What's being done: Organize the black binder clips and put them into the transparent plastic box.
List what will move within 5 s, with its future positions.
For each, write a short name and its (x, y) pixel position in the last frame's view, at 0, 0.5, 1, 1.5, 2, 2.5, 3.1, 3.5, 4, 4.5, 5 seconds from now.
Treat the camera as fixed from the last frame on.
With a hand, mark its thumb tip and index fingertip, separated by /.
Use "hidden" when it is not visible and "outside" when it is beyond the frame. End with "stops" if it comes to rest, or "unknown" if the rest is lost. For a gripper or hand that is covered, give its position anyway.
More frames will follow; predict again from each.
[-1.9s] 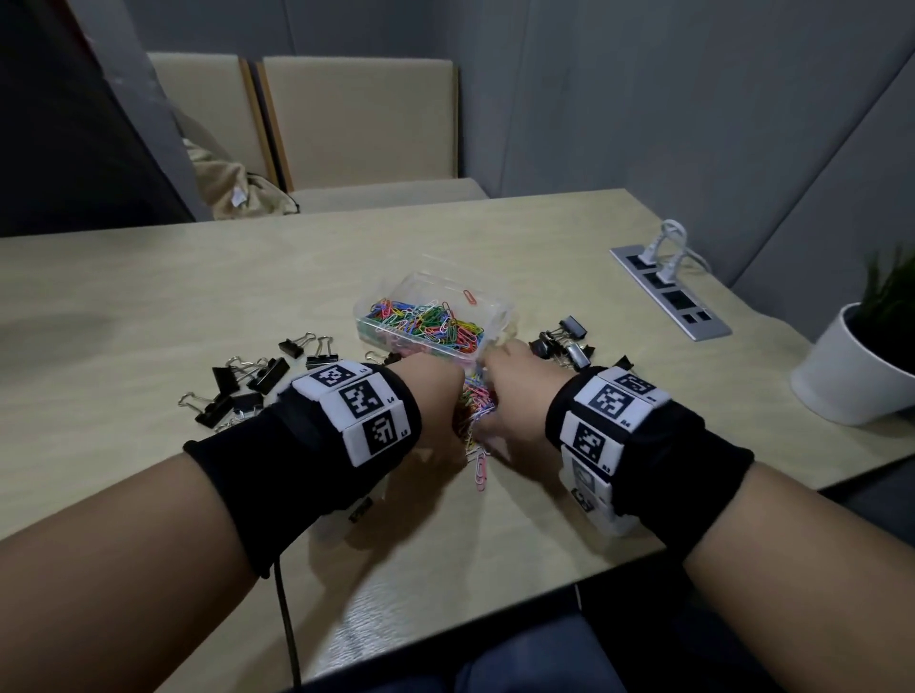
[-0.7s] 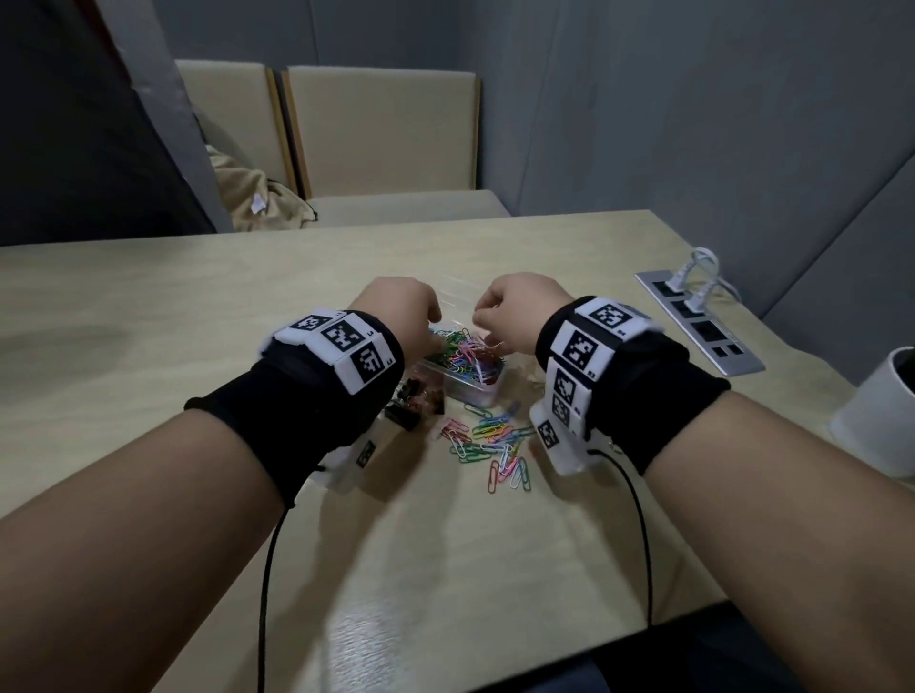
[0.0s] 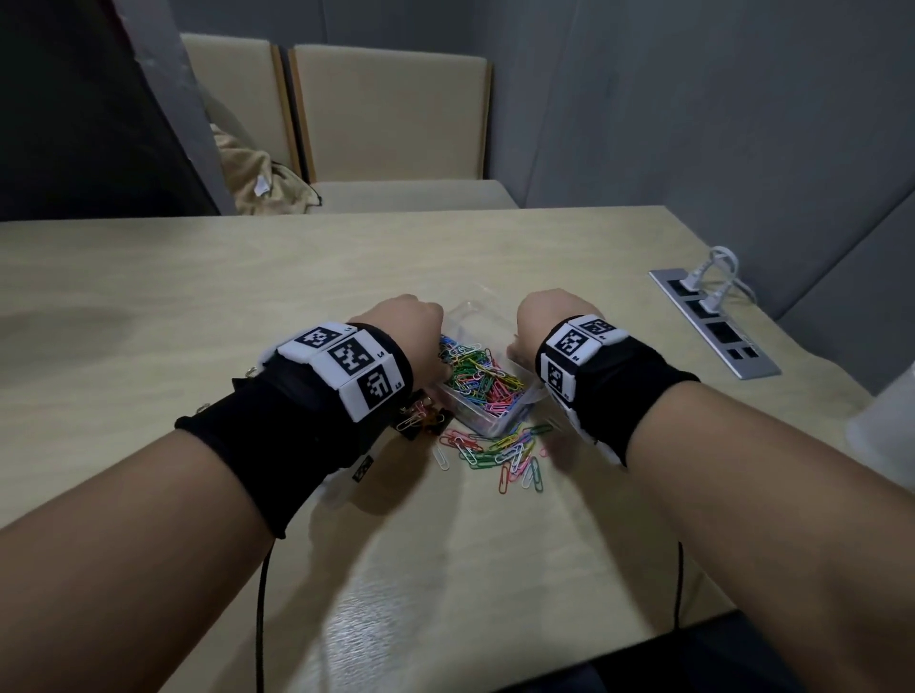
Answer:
left hand: (450, 367)/(432, 327) (453, 368)/(431, 327) (430, 360)/(434, 342) (434, 424)/(424, 409) (432, 394)/(443, 388) (465, 329)/(468, 301) (418, 443)/(417, 409) (409, 437)/(399, 409) (342, 437)/(341, 410) (434, 481)/(430, 425) (469, 459)/(464, 433)
right hand: (523, 339)/(535, 347) (512, 328)/(537, 342) (488, 414)/(492, 411) (542, 406)/(537, 402) (494, 492)/(505, 412) (511, 436)/(502, 431) (511, 347)/(505, 326) (417, 429)/(458, 422) (424, 374)/(432, 363) (533, 412)/(511, 393) (542, 441)/(534, 436)

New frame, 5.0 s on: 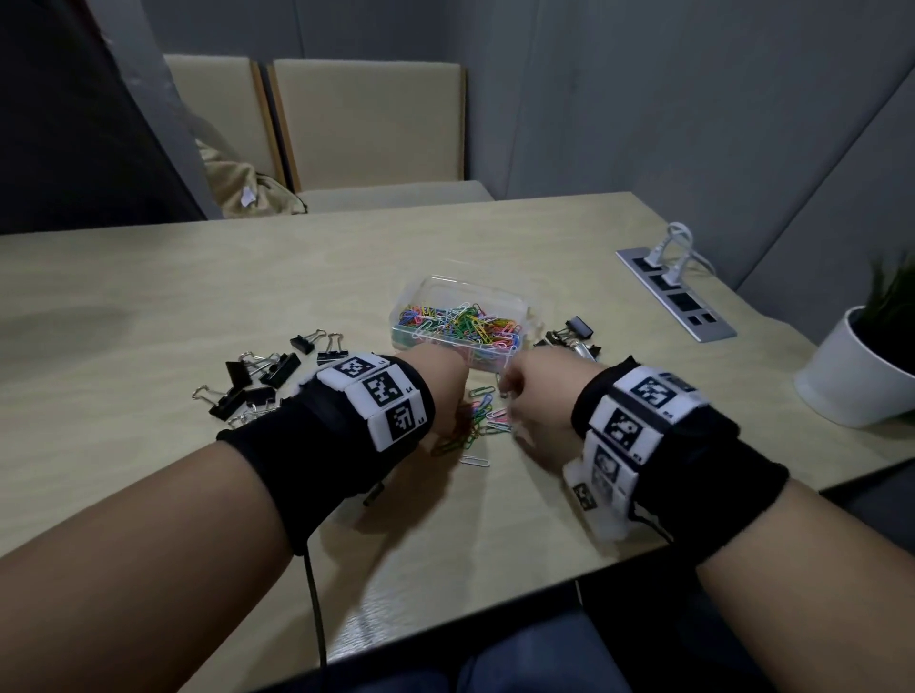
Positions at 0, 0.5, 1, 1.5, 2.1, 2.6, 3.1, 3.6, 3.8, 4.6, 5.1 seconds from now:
transparent plastic box: (460, 320) (460, 320) (460, 320) (460, 320) (460, 320) (460, 320) (460, 320) (469, 320) (469, 323) (455, 339) (470, 336)
small bunch of colored paper clips: (482, 414) (482, 414) (482, 414) (482, 414) (473, 414) (471, 391) (463, 317) hidden hidden hidden hidden
left hand: (447, 421)/(443, 400) (464, 466)/(456, 402) (475, 450)/(458, 385) (445, 441)/(439, 393) (455, 428)/(441, 404) (458, 392)/(441, 391) (443, 311)/(435, 283) (420, 333)/(400, 328) (420, 341)/(396, 339) (433, 355)/(397, 319) (433, 353)/(397, 320)
right hand: (513, 401)/(507, 398) (565, 398)/(568, 409) (548, 402)/(539, 405) (535, 404)/(528, 391) (480, 418)/(470, 391) (484, 387)/(482, 385) (481, 306)/(479, 295) (467, 421)/(454, 402) (475, 397)/(461, 400) (478, 327)/(467, 314) (473, 432)/(493, 405)

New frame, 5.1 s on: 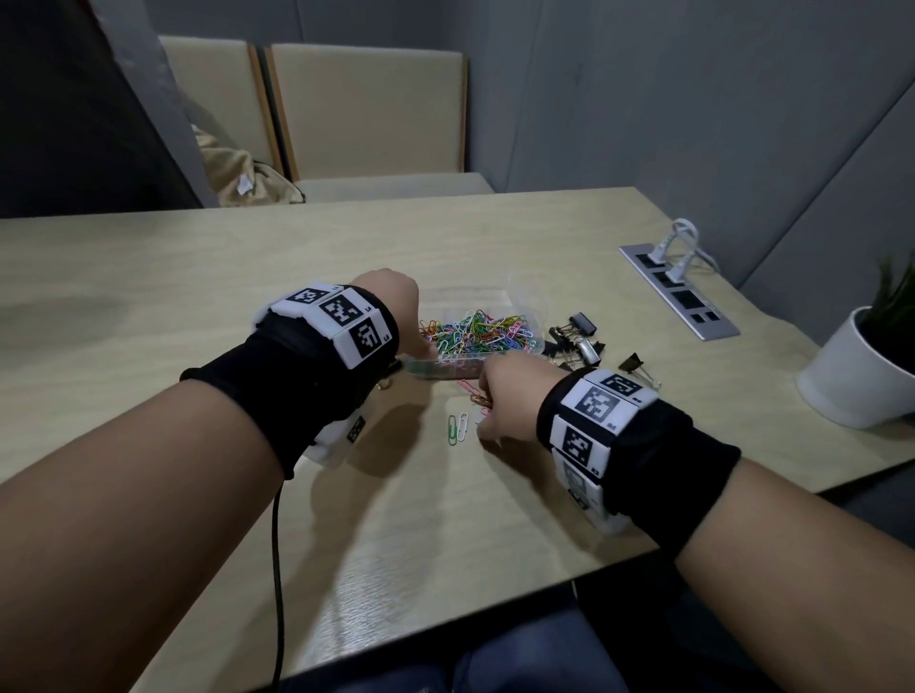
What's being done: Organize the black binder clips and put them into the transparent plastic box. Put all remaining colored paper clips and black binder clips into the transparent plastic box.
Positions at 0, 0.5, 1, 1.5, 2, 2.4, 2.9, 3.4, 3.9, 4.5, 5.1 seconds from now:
transparent plastic box: (475, 332) (479, 330) (470, 327) (470, 327) (470, 327) (470, 327) (470, 327) (470, 327) (459, 334) (467, 329) (451, 330)
left hand: (436, 348)/(400, 313) (437, 343)/(434, 316) (459, 413)/(439, 396) (454, 394)/(442, 399) (446, 414)/(442, 399) (448, 418)/(427, 407) (437, 413)/(413, 412) (432, 326)/(421, 320) (440, 352)/(405, 301) (421, 344)/(400, 300) (411, 304)/(379, 322)
right hand: (476, 428)/(496, 402) (479, 403)/(484, 400) (484, 403)/(495, 402) (490, 400)/(492, 395) (494, 329)/(493, 314) (470, 411)/(461, 407) (464, 403)/(487, 409) (461, 384)/(479, 388) (510, 333)/(488, 337) (542, 331)/(500, 311) (481, 366)/(467, 358)

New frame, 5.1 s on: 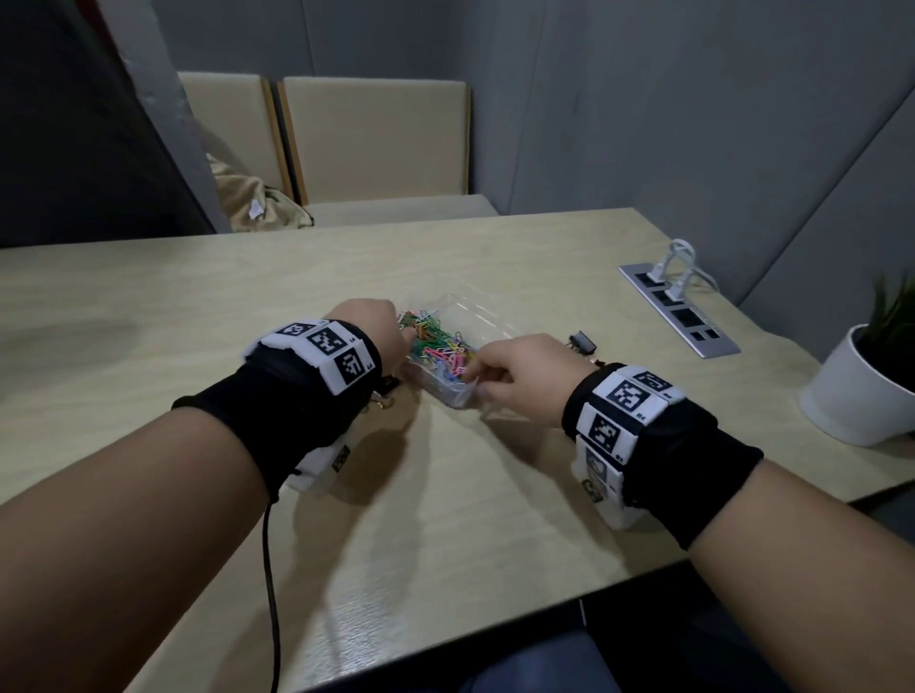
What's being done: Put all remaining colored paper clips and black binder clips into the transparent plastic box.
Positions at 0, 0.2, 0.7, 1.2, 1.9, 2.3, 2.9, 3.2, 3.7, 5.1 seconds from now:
transparent plastic box: (452, 350) (444, 350) (443, 373) (452, 363) (451, 368) (435, 368) stops
black binder clip: hidden hidden (539, 369) (539, 369) (525, 368) (453, 341) stops
black binder clip: hidden hidden (573, 423) (566, 425) (508, 396) (475, 380) stops
left hand: (413, 325)/(382, 342) (399, 337)/(370, 328) (429, 354)/(412, 321) (482, 405)/(443, 333) (463, 404)/(427, 329) (349, 354)/(344, 311) (339, 399)/(340, 369) (330, 390)/(333, 375) (325, 383)/(339, 363) (442, 331)/(444, 323)
right hand: (481, 385)/(467, 377) (514, 344)/(502, 336) (566, 361)/(565, 355) (553, 409)/(550, 379) (536, 358)/(527, 360) (492, 323)/(491, 309) (519, 381)/(520, 372) (520, 378)/(524, 370) (471, 331)/(476, 323) (561, 371)/(540, 366)

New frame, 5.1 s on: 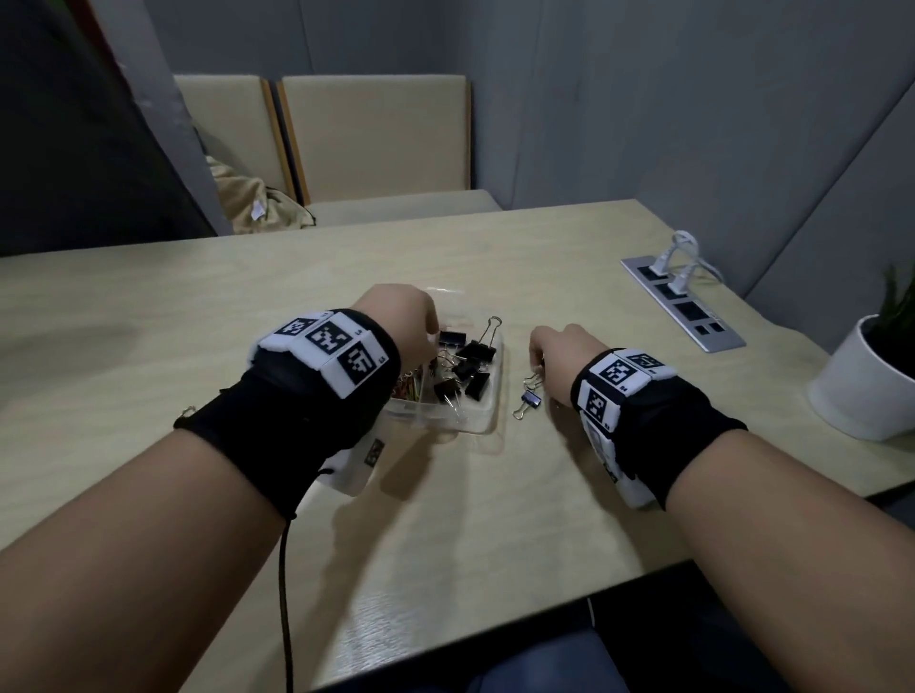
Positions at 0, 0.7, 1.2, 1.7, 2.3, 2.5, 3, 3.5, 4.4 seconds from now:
black binder clip: hidden hidden (301, 434) (301, 434) (301, 434) (301, 434) (262, 430) hidden hidden
left hand: (437, 331)/(440, 323) (471, 375)/(470, 369) (291, 401)/(271, 361) (265, 433)/(264, 418) (265, 449)/(267, 393) (248, 449)/(249, 396) (218, 451)/(227, 433) (233, 386)/(217, 380) (398, 327)/(413, 297)
right hand: (560, 369)/(539, 364) (562, 417)/(583, 395) (537, 403)/(548, 416) (523, 419)/(529, 405) (489, 361)/(496, 351) (428, 352)/(425, 337) (288, 424)/(276, 404) (293, 424)/(290, 410) (456, 314)/(463, 312)

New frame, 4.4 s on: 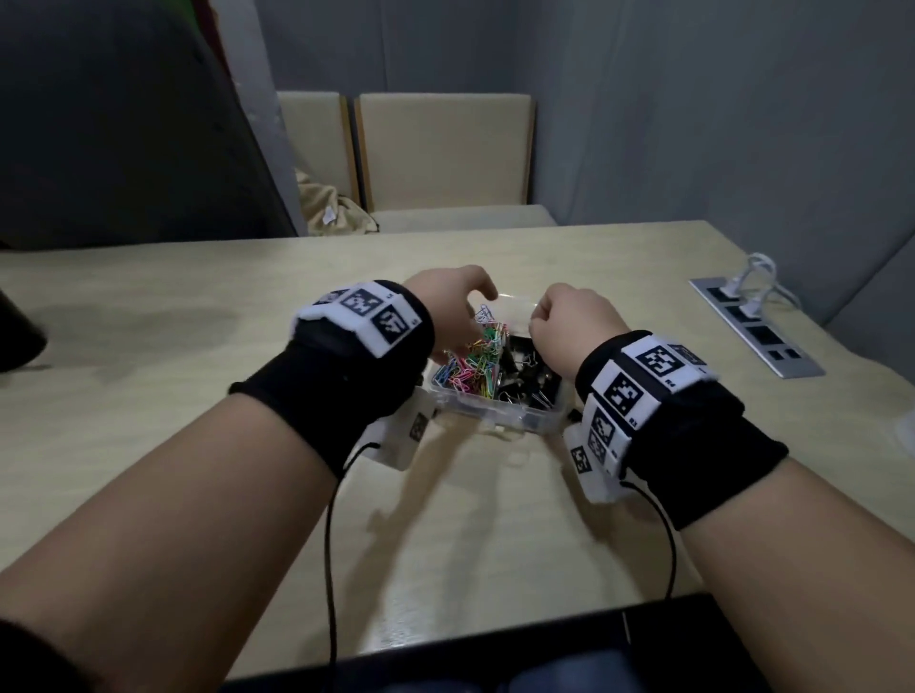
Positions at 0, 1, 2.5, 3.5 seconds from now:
left hand: (480, 326)/(494, 300) (289, 459)/(305, 414) (531, 358)/(535, 336) (348, 386)/(328, 385)
right hand: (535, 319)/(539, 318) (352, 430)/(335, 399) (591, 357)/(597, 375) (497, 340)/(491, 329)

